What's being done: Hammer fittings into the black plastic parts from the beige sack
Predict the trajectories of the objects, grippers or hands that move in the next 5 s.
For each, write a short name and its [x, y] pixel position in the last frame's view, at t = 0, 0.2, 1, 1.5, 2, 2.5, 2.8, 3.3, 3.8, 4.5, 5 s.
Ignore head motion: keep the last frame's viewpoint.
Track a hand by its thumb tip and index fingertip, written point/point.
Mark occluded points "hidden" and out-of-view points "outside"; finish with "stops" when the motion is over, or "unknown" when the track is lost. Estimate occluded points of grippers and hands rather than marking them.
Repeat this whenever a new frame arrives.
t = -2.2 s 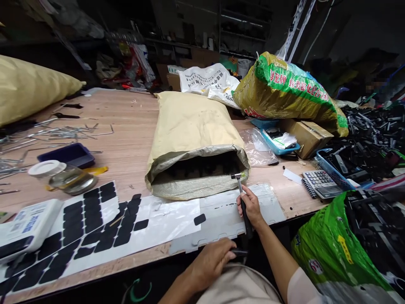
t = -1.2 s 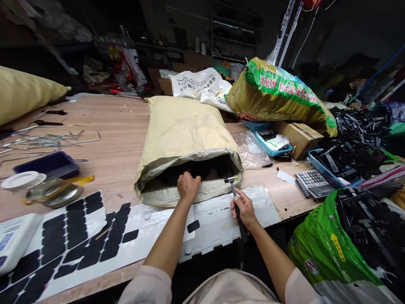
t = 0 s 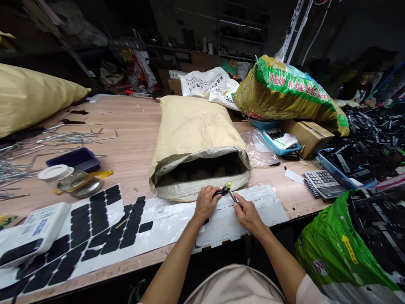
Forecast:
small hammer with black grip and yellow tip: [238, 203] [238, 202] [246, 204] [247, 203] [246, 203] [246, 204] [247, 205] [246, 203] [240, 200] [247, 204] [248, 205]
black plastic part: [220, 193] [219, 193] [229, 211] hidden hidden hidden hidden hidden hidden hidden hidden
black plastic part: hidden hidden hidden hidden hidden hidden [187, 181] [221, 189] [220, 190] [221, 190] [241, 262]
left hand: [219, 194]/[222, 191] [218, 195]/[221, 191] [228, 214]/[233, 211] [237, 253]/[237, 246] [226, 214]/[228, 213] [180, 179]/[179, 178] [190, 186]/[188, 176] [221, 193]/[222, 187] [222, 192]/[223, 189] [221, 192]/[222, 189] [244, 265]/[243, 264]
right hand: [236, 204]/[231, 192] [235, 203]/[230, 190] [243, 192]/[241, 184] [243, 192]/[240, 184] [243, 192]/[241, 184] [243, 192]/[241, 183] [243, 192]/[241, 184] [242, 193]/[239, 184] [237, 200]/[233, 189] [243, 192]/[242, 184] [244, 192]/[241, 184]

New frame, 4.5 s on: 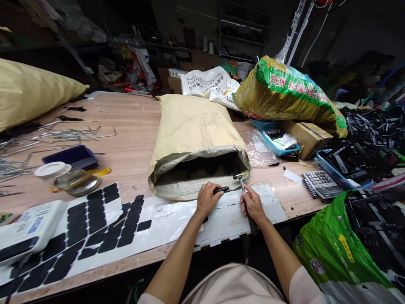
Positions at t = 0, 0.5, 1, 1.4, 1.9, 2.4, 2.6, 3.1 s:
small hammer with black grip and yellow tip: [246, 203] [247, 205] [246, 205] [246, 205] [246, 205] [240, 199] stops
black plastic part: [221, 190] [240, 262] hidden hidden hidden hidden hidden hidden
black plastic part: hidden hidden hidden hidden [205, 182] [220, 190] stops
left hand: [221, 191]/[221, 189] [243, 264]/[241, 263] [234, 261]/[232, 250] [200, 177]/[197, 176] [207, 184]/[205, 181] [219, 192]/[220, 189] stops
right hand: [243, 192]/[241, 183] [243, 192]/[240, 184] [242, 193]/[240, 184] [242, 193]/[240, 184] [243, 192]/[240, 184] [237, 197]/[234, 187] [236, 199]/[231, 189] [238, 195]/[235, 186]

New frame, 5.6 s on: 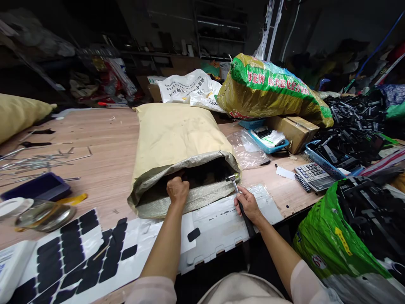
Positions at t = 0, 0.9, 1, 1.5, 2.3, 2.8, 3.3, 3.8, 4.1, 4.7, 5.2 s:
small hammer with black grip and yellow tip: [241, 207] [227, 210] [226, 211] [223, 214] [237, 211] [236, 207] [239, 211] stops
black plastic part: hidden [212, 199] [211, 199] [209, 198] [226, 265] hidden hidden hidden hidden hidden hidden
black plastic part: [265, 163] [265, 163] [265, 163] [265, 163] [265, 163] [265, 163] [265, 163] [265, 163] [265, 164] [262, 172] [220, 211]
left hand: [185, 180]/[186, 178] [212, 200]/[213, 197] [211, 201]/[214, 196] [211, 201]/[211, 190] [227, 266]/[229, 261] [227, 270]/[226, 262] unknown
right hand: [236, 194]/[234, 187] [228, 206]/[222, 195] [227, 208]/[222, 197] [224, 210]/[218, 199] [231, 200]/[228, 190] [235, 208]/[227, 196] [256, 186]/[253, 182] [273, 166]/[271, 166] [268, 166]/[264, 164] [262, 174]/[261, 172] [224, 215]/[225, 212]

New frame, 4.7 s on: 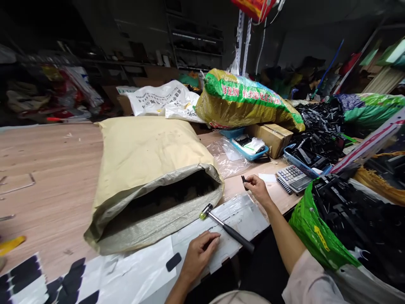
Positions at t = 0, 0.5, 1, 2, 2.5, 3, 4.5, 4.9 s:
black plastic part: [244, 182] [201, 232] [197, 234] [197, 234] [191, 232] stops
left hand: [218, 241]/[221, 241] [213, 240]/[211, 224] [206, 235]/[204, 231] [195, 229]/[200, 229] [188, 228]/[194, 228] [190, 228]/[198, 227] [189, 233]/[194, 228] [192, 232]/[196, 228]
right hand: [245, 183]/[244, 182] [206, 235]/[208, 232] [227, 226]/[227, 220] [272, 185]/[269, 185] [214, 221]/[211, 224] [206, 227]/[205, 232] [204, 228]/[200, 224] [205, 230]/[200, 227]

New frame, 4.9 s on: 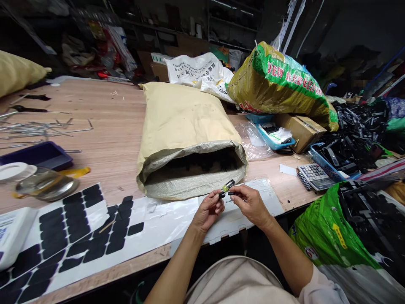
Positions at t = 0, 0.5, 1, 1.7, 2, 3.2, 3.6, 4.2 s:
black plastic part: [221, 195] [223, 195] [225, 195] [226, 195] [226, 195] [226, 195] [226, 196] [228, 204]
left hand: [219, 195]/[221, 193] [219, 196]/[221, 194] [222, 197]/[223, 194] [223, 197]/[223, 194] [223, 196]/[223, 194] [224, 197]/[225, 195] [225, 198]/[226, 195] [228, 203]/[228, 204]
right hand: [232, 196]/[228, 192] [231, 196]/[226, 191] [233, 195]/[227, 192] [233, 195]/[229, 193] [234, 196]/[229, 193] [235, 195]/[231, 194] [232, 196]/[228, 194] [231, 211]/[228, 200]

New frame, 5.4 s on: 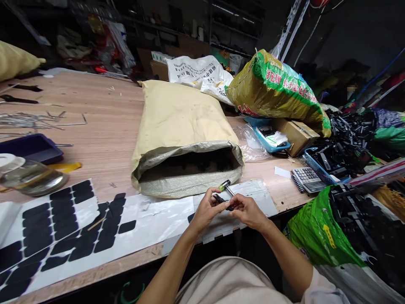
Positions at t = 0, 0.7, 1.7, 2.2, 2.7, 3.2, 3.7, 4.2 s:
black plastic part: [221, 200] [253, 182] stops
left hand: [229, 202]/[222, 195] [254, 186]/[253, 186] [246, 188]/[253, 189] [250, 191]/[254, 185] [249, 189]/[251, 186] [248, 188]/[252, 180] [248, 187]/[254, 181] [247, 186]/[250, 189]
right hand: [230, 214]/[230, 207] [255, 187]/[255, 186] [252, 186]/[251, 186] [258, 180]/[259, 183] [260, 178]/[260, 182] [255, 179]/[257, 182] [252, 184]/[252, 184] [251, 184]/[251, 184]

